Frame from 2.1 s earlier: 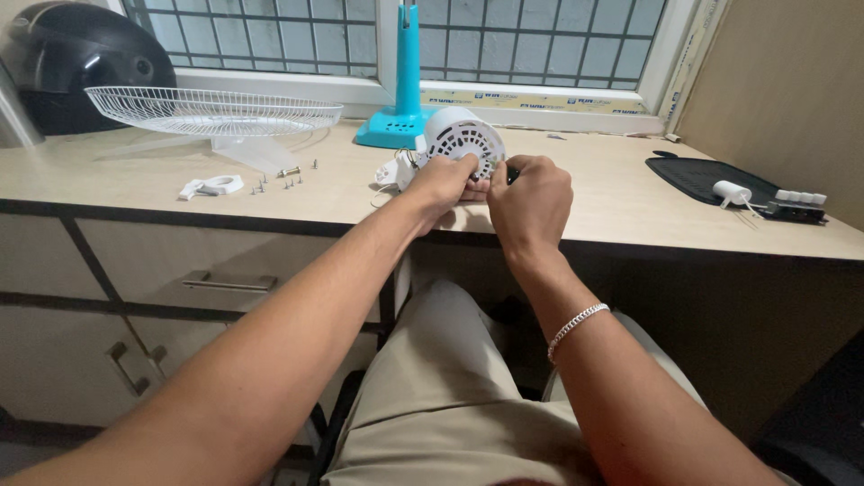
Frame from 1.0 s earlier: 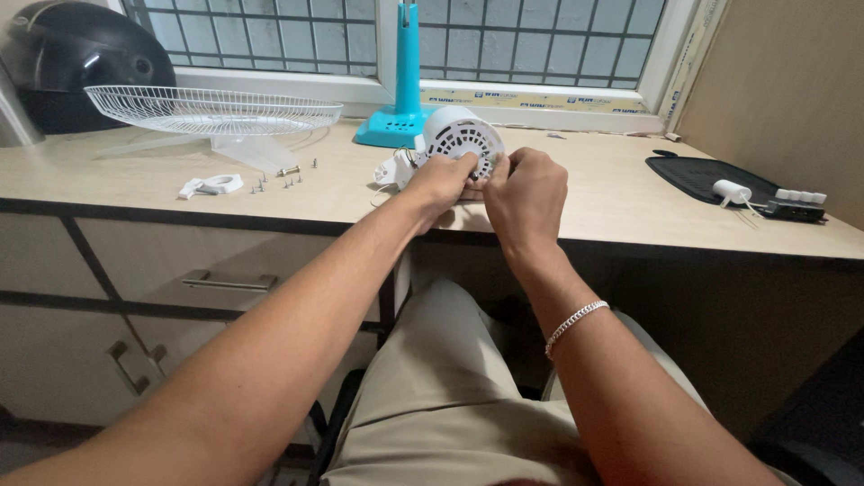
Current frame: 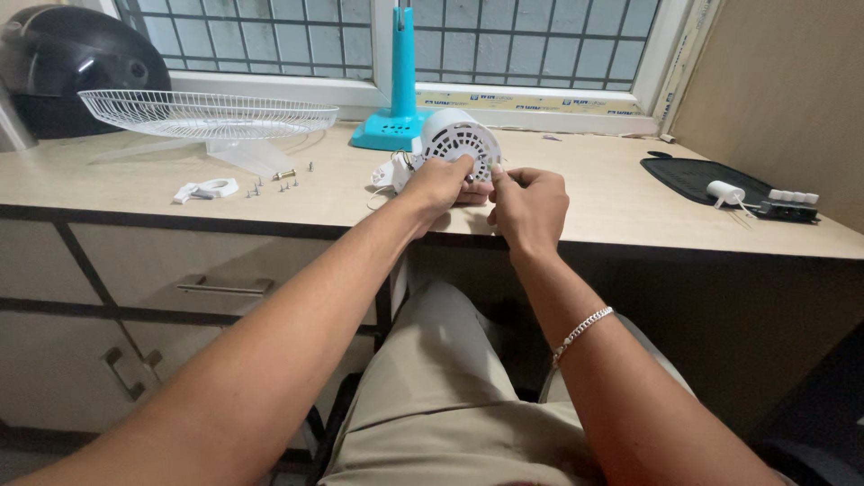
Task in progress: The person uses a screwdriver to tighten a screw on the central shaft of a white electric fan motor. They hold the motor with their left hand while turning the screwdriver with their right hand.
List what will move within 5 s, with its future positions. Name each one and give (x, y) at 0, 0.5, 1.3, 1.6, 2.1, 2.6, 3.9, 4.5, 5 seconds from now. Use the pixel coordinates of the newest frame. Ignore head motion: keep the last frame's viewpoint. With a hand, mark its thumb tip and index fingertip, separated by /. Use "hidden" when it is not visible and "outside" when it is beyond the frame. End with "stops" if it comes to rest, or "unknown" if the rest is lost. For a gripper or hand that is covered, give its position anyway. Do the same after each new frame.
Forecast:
right hand: (495, 167)/(494, 184) (500, 161)/(497, 181) (491, 167)/(496, 161) (496, 153)/(497, 176) (491, 164)/(498, 170) (489, 171)/(497, 169) (500, 163)/(496, 178) (494, 171)/(493, 166) (496, 159)/(497, 172)

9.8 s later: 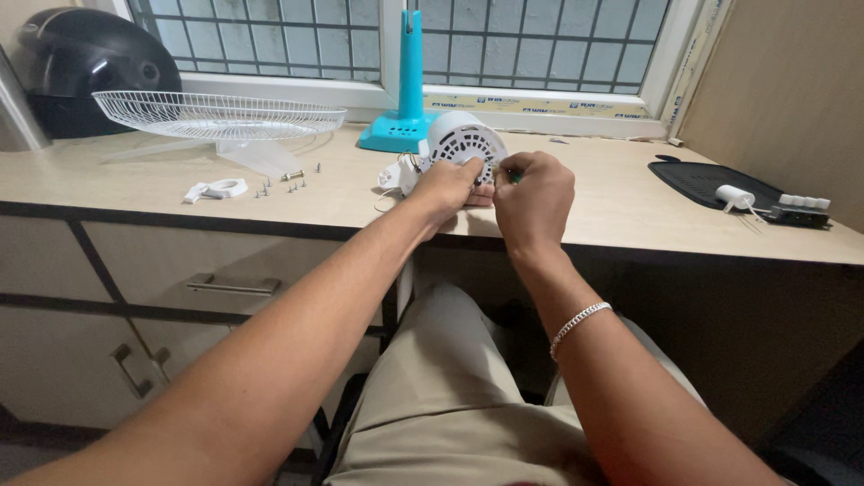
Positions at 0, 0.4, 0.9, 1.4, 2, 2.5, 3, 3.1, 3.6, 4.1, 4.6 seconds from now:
left hand: (482, 159)/(491, 180) (477, 161)/(486, 179) (479, 159)/(488, 180) (480, 160)/(488, 183) (480, 161)/(488, 182) (480, 162)/(490, 184) outside/(660, 2) (714, 33)/(738, 52) (790, 139)/(739, 138) (774, 149)/(718, 153) (545, 84)/(515, 116)
right hand: (498, 168)/(502, 163) (506, 162)/(515, 171) (502, 168)/(506, 159) (503, 161)/(506, 178) (504, 174)/(505, 166) (507, 165)/(510, 176) (510, 168)/(518, 177) (510, 172)/(518, 181) (526, 218)/(528, 228) (523, 209)/(521, 221) (529, 169)/(516, 189)

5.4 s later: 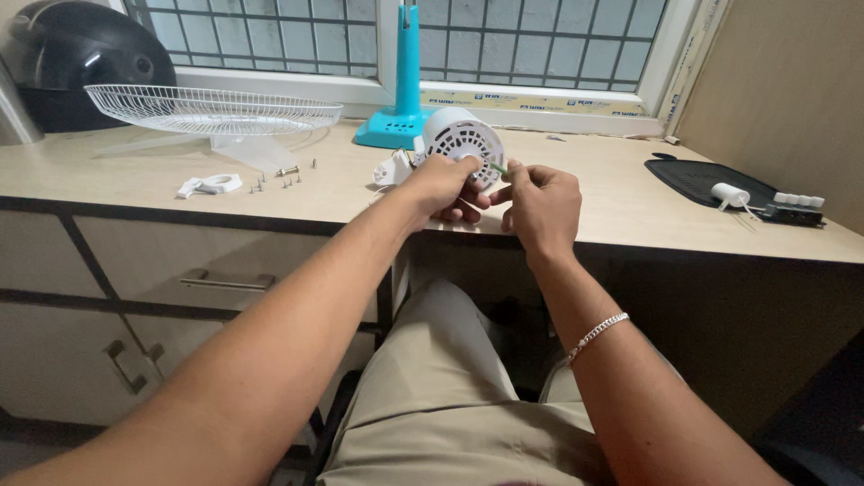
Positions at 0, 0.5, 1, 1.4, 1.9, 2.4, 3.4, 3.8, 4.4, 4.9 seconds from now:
white fan motor: (463, 146) (463, 146) (462, 146) (464, 144) (464, 145) (464, 145) (474, 157) stops
green screwdriver: (504, 170) (506, 168) (517, 168) (505, 168) (518, 171) (515, 171) (527, 168) (527, 161) (538, 171) (533, 160)
left hand: (478, 159)/(476, 188) (486, 159)/(482, 198) (487, 159)/(481, 200) (484, 159)/(487, 202) (483, 159)/(488, 199) (484, 160)/(488, 200) (478, 166)/(480, 195) (479, 167)/(482, 196) (491, 162)/(487, 203) (468, 184)/(480, 143)
right hand: (512, 161)/(500, 180) (516, 159)/(504, 181) (504, 162)/(503, 157) (512, 152)/(512, 177) (506, 163)/(507, 161) (506, 160)/(512, 170) (533, 156)/(531, 168) (531, 147)/(531, 157) (545, 153)/(534, 174) (541, 159)/(536, 166)

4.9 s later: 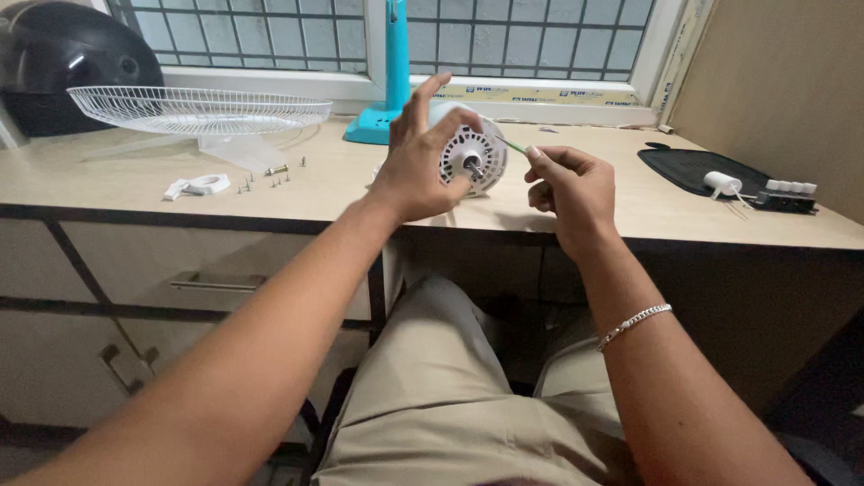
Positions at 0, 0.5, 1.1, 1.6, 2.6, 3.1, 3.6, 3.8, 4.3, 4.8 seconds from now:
green screwdriver: (525, 153) (549, 162) (557, 151) (555, 155) (531, 158) (523, 161) (526, 161) (526, 162) (525, 167) (523, 168)
left hand: (460, 178)/(471, 136) (484, 179)/(488, 176) (485, 160)/(490, 155) (497, 166)/(500, 158) (490, 172)/(480, 122) (493, 172)/(474, 118) (492, 171)/(476, 115) (492, 171)/(476, 117) (494, 172)/(477, 120) (500, 173)/(477, 120)
right hand: (532, 151)/(528, 158) (542, 146)/(538, 157) (548, 135)/(537, 142) (554, 138)/(539, 148) (525, 152)/(524, 159) (529, 146)/(516, 166) (530, 144)/(518, 166) (528, 145)/(517, 165) (514, 148)/(512, 164) (522, 149)/(514, 168)

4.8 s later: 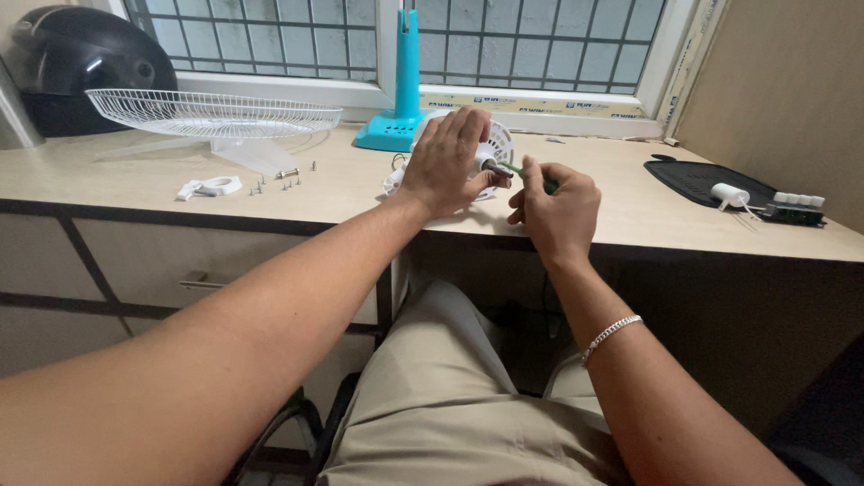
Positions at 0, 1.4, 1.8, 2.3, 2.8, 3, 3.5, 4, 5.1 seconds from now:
green screwdriver: (529, 177) (532, 170) (530, 170) (531, 173) (541, 169) (546, 160) (550, 154) (555, 158) (528, 154)
left hand: (507, 182)/(485, 130) (480, 181)/(467, 120) (476, 184)/(460, 119) (477, 186)/(459, 125) (480, 189)/(459, 125) (479, 189)/(460, 125) (480, 191)/(464, 126) (484, 190)/(464, 125) (480, 180)/(463, 128)
right hand: (529, 158)/(521, 177) (533, 156)/(526, 177) (530, 154)/(524, 176) (533, 158)/(524, 182) (534, 153)/(536, 166) (540, 153)/(536, 158) (549, 139)/(540, 157) (563, 146)/(550, 153) (503, 162)/(504, 175)

